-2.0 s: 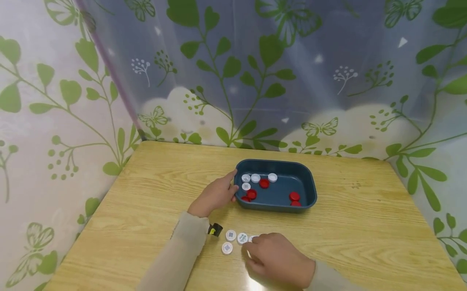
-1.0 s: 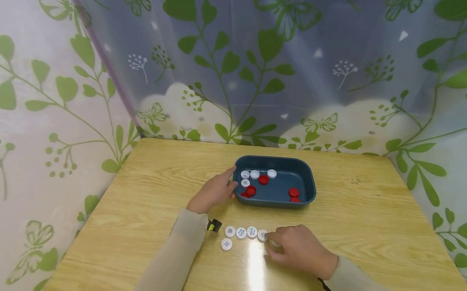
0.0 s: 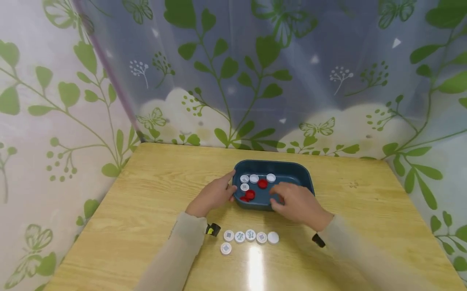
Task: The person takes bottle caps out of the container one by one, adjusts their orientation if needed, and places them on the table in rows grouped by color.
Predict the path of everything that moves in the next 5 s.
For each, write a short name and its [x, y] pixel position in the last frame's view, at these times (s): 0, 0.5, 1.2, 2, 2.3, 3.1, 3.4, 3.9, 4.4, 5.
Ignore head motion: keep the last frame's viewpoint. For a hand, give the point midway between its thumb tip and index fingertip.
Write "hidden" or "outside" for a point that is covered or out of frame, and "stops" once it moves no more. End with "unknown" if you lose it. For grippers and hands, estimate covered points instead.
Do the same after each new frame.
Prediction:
white bottle cap with pink print: [271, 178] hidden hidden [283, 189] [282, 187] [279, 185] [279, 185] [269, 171] [240, 259] [239, 255]
right hand: [268, 199] [269, 181] [279, 185] [277, 182] [280, 185] [278, 183] [278, 183] [270, 174] [244, 255] [242, 252]

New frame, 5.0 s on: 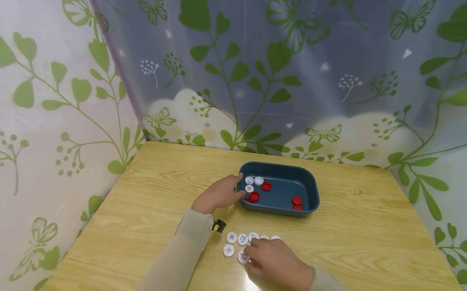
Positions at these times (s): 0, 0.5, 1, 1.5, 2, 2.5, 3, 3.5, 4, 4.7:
white bottle cap with QR code: [250, 179] [250, 179] [250, 179] [253, 177] [259, 180] [267, 183] [252, 280] [257, 260] [255, 256] [255, 254]
left hand: [244, 181] [241, 176] [242, 171] [244, 170] [244, 172] [244, 173] [239, 176] stops
right hand: [245, 254] [246, 244] [262, 173] [254, 178] [254, 182] [263, 185] [244, 271] [253, 254] [253, 251] [254, 249]

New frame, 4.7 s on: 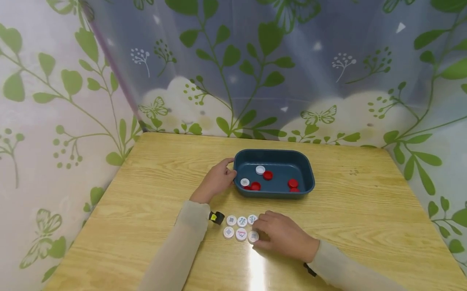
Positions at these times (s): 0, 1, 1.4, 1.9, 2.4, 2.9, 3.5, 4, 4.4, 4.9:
white bottle cap with green print: [260, 170] [260, 170] [258, 170] [259, 171] [262, 167] [265, 217] [269, 241] [268, 239] [264, 239] [263, 239]
right hand: [252, 232] [257, 167] [258, 169] [258, 169] [259, 168] [262, 213] [265, 238] [268, 236] [266, 237] [261, 244]

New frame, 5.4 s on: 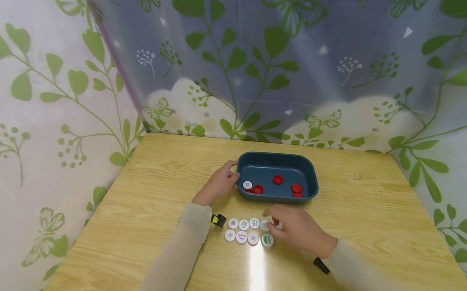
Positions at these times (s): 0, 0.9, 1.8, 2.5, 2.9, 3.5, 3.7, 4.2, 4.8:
white bottle cap with QR code: [247, 185] hidden [267, 174] [283, 243] [282, 240] stops
right hand: [264, 217] [246, 184] [263, 176] [281, 241] [279, 238] [269, 246] [268, 246] [289, 187] [293, 184]

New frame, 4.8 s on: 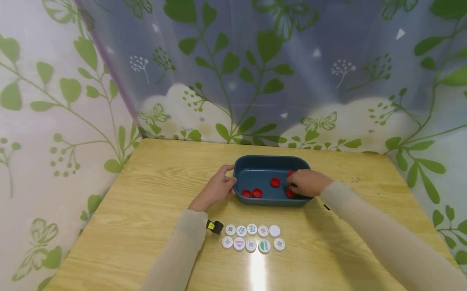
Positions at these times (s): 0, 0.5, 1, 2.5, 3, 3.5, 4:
red bottle cap: [290, 193] [289, 190] [280, 189] [230, 275] [228, 270] [224, 261] [225, 256]
left hand: [236, 171] [236, 171] [236, 172] [243, 178] stops
right hand: [290, 187] [285, 193] [278, 192] [228, 271] [233, 281] [230, 280] [229, 275]

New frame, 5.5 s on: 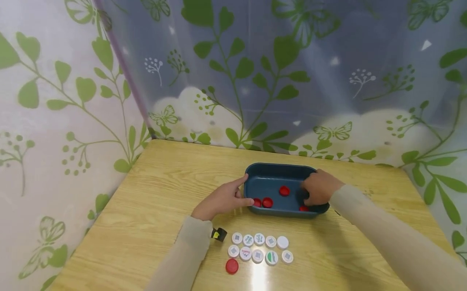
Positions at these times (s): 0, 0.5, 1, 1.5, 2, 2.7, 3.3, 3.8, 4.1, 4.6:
red bottle cap: [304, 209] [300, 203] [296, 198] [293, 198] [291, 196] [274, 190] [248, 275] [245, 269] stops
right hand: [300, 195] [297, 207] [292, 200] [289, 200] [288, 199] [272, 195] [248, 273] [253, 276] [254, 273] [283, 194]

